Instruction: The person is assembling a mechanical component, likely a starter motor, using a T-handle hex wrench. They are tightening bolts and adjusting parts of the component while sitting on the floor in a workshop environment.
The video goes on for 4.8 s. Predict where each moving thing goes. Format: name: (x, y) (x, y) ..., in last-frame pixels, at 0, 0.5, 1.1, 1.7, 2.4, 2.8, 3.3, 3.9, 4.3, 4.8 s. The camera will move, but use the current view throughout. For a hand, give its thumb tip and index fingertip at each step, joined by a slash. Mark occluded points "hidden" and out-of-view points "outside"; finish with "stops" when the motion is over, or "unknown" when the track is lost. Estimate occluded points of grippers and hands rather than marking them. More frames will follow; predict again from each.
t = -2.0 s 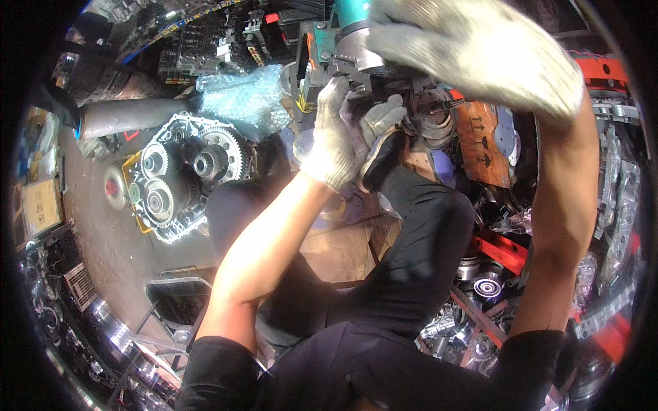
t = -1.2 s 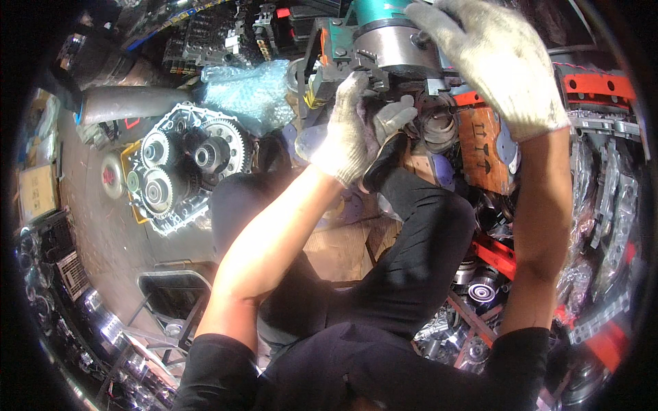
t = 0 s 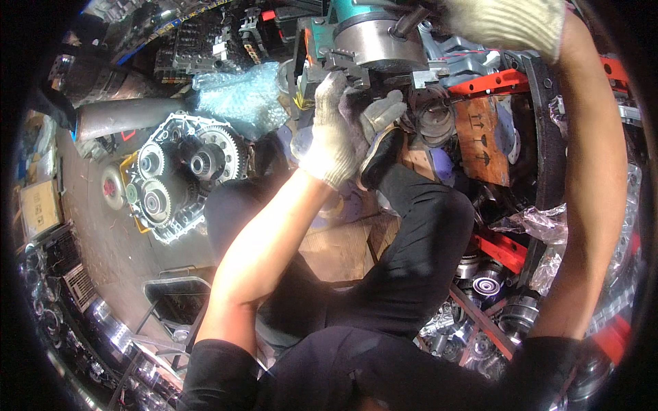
stepped steel chuck jaw: (347, 68) (348, 71) (340, 73) (330, 80) (335, 76) stops
left hand: (334, 72)/(373, 74) (332, 73)/(380, 74) (330, 71)/(375, 76) (318, 78)/(371, 85) (324, 73)/(372, 78) (330, 72)/(372, 74) (322, 73)/(369, 72) (325, 75)/(370, 71) stops
right hand: (458, 20)/(403, 4) (454, 33)/(423, 26) (468, 53)/(462, 28) (446, 68)/(433, 66) (444, 71)/(432, 64) (439, 76)/(433, 66) (452, 69)/(444, 63) (440, 72)/(436, 61) (443, 70)/(432, 64) (411, 54)/outside

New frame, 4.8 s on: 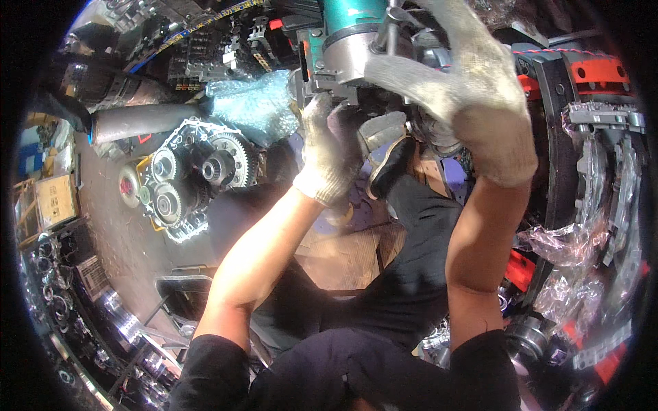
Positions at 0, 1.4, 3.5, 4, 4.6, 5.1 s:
steel T-handle chuck key: (391, 23) (394, 37) stops
round steel lathe chuck: (362, 59) (362, 59) (362, 59) (362, 59) (362, 59) (379, 67)
stepped steel chuck jaw: (331, 86) (326, 88) (331, 87) (330, 87) (332, 89) (340, 98)
left hand: (321, 90)/(375, 85) (318, 86)/(377, 86) (318, 102)/(353, 95) (320, 104)/(347, 96) (312, 98)/(357, 97) (320, 93)/(362, 92)
right hand: (373, 70)/outside (391, 122)/(378, 98) (343, 129)/(342, 103) (339, 132)/(342, 102) (349, 128)/(348, 113) (379, 126)/(381, 113)

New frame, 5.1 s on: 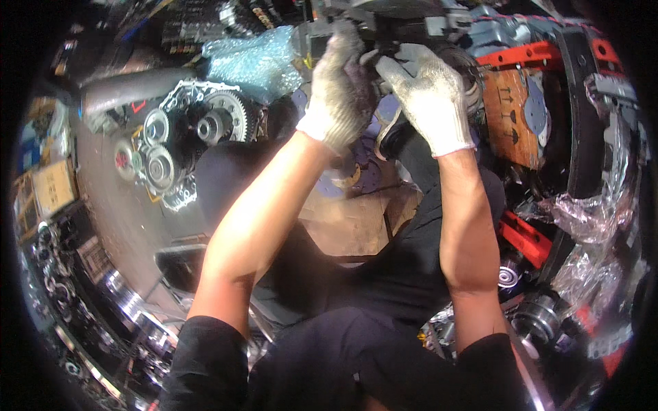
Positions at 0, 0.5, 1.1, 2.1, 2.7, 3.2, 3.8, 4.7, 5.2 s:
round steel lathe chuck: (396, 6) outside outside outside outside (384, 2) (376, 2) (369, 3) outside
stepped steel chuck jaw: (355, 21) hidden hidden outside (406, 9) (406, 9) (400, 6) (395, 8) (411, 9)
stepped steel chuck jaw: hidden hidden (401, 41) (365, 41) (349, 39) hidden hidden hidden (347, 42)
left hand: (330, 26)/(376, 32) (383, 25)/(401, 43) (465, 31)/(390, 49) (430, 30)/(360, 55) (400, 59)/(343, 49) (369, 52)/(342, 45) (392, 69)/(364, 31) (388, 90)/(385, 50) (402, 81)/(401, 54)
right hand: (395, 70)/(396, 56) (401, 59)/(410, 52) (430, 95)/(449, 89) (438, 82)/(440, 79) (497, 27)/(497, 0) (469, 26)/(459, 22) (445, 50)/(438, 32) (437, 31)/(433, 37) (419, 31)/(438, 26)

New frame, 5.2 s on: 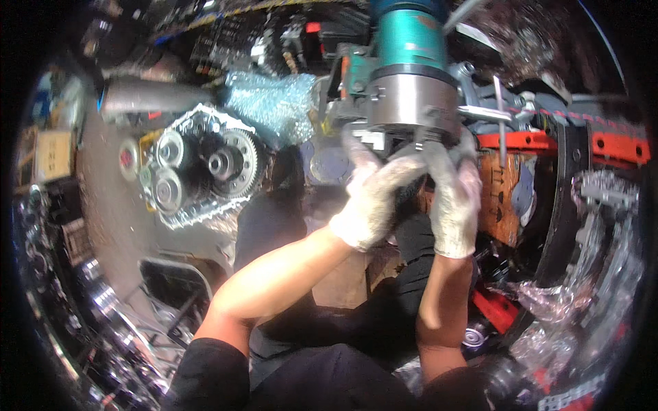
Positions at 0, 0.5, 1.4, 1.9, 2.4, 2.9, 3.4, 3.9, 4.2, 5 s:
stepped steel chuck jaw: (432, 138) (483, 147) (470, 143) (498, 148) (505, 156) (453, 133) (420, 136) (406, 141) (389, 136) (427, 143)
stepped steel chuck jaw: (368, 138) (398, 144) (391, 139) (402, 140) (398, 142) (381, 135) hidden hidden hidden hidden
left hand: (407, 185)/(411, 158) (388, 148)/(386, 135) (362, 132)/(377, 130) (369, 133)/(423, 120) (362, 136)/(429, 115) (353, 131)/(426, 108) (351, 126)/(408, 125) (333, 122)/(394, 128) (324, 128)/(372, 134) (350, 123)/(405, 116)
right hand: (433, 146)/(450, 129) (457, 178)/(454, 151) (461, 170)/(451, 145) (475, 169)/(480, 142) (500, 176)/(494, 157) (447, 159)/(459, 132) (433, 153)/(473, 131) (445, 151)/(450, 140) (438, 153)/(442, 145) (523, 116)/(517, 85)

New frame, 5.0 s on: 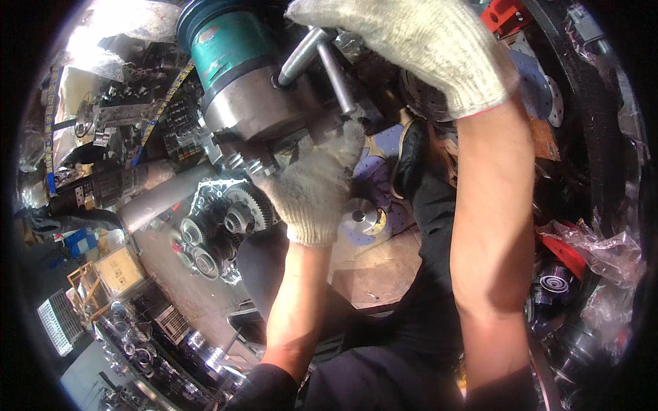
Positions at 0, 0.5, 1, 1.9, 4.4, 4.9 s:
steel T-handle chuck key: (314, 46) (297, 70) (306, 42) (312, 37) (297, 45) hidden
stepped steel chuck jaw: (251, 164) (263, 163) (257, 165) (258, 163) (267, 152) hidden
left hand: (241, 166)/(294, 113) (270, 157)/(301, 104) (265, 156)/(290, 114) (344, 150)/(337, 121) (247, 158)/(302, 109) (342, 185)/(317, 162)
right hand: (305, 16)/outside (270, 10)/outside (347, 6)/(347, 21) (347, 31)/outside (286, 5)/(283, 34) (360, 78)/(349, 72)

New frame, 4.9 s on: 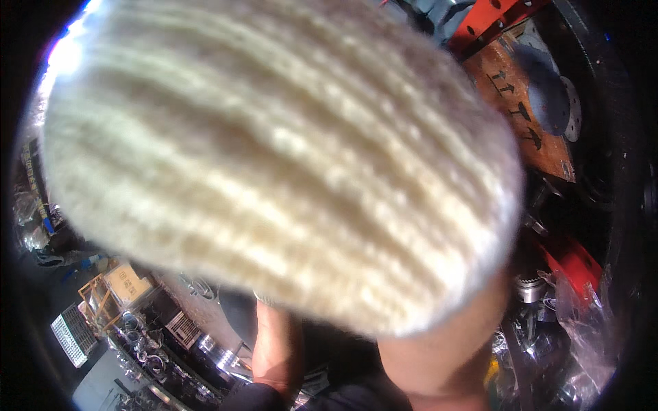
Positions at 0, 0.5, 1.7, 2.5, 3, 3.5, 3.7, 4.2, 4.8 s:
steel T-handle chuck key: hidden hidden outside outside outside outside outside (306, 19) (253, 90)
round steel lathe chuck: hidden hidden (233, 149) (247, 128) (234, 140) (241, 129) (226, 142) (224, 135) (229, 114)
stepped steel chuck jaw: hidden hidden (237, 219) (237, 219) (237, 219) (237, 219) (237, 219) (234, 221) (257, 199)
stepped steel chuck jaw: hidden hidden (247, 202) (263, 186) (234, 206) (261, 181) (243, 193) (233, 193) (239, 177)
left hand: (311, 230)/(279, 208) (235, 250)/(242, 210) (230, 205)/(239, 135) (258, 189)/(239, 149) (214, 207)/(222, 153) (236, 194)/(267, 133) (218, 200)/(236, 138) (202, 216)/(244, 140) (216, 201)/(261, 134)
right hand: (285, 135)/(277, 122) (288, 129)/(272, 103) outside outside (240, 5)/outside (241, 42)/outside (261, 52)/(251, 22) (292, 38)/(259, 24) (303, 189)/(296, 162)

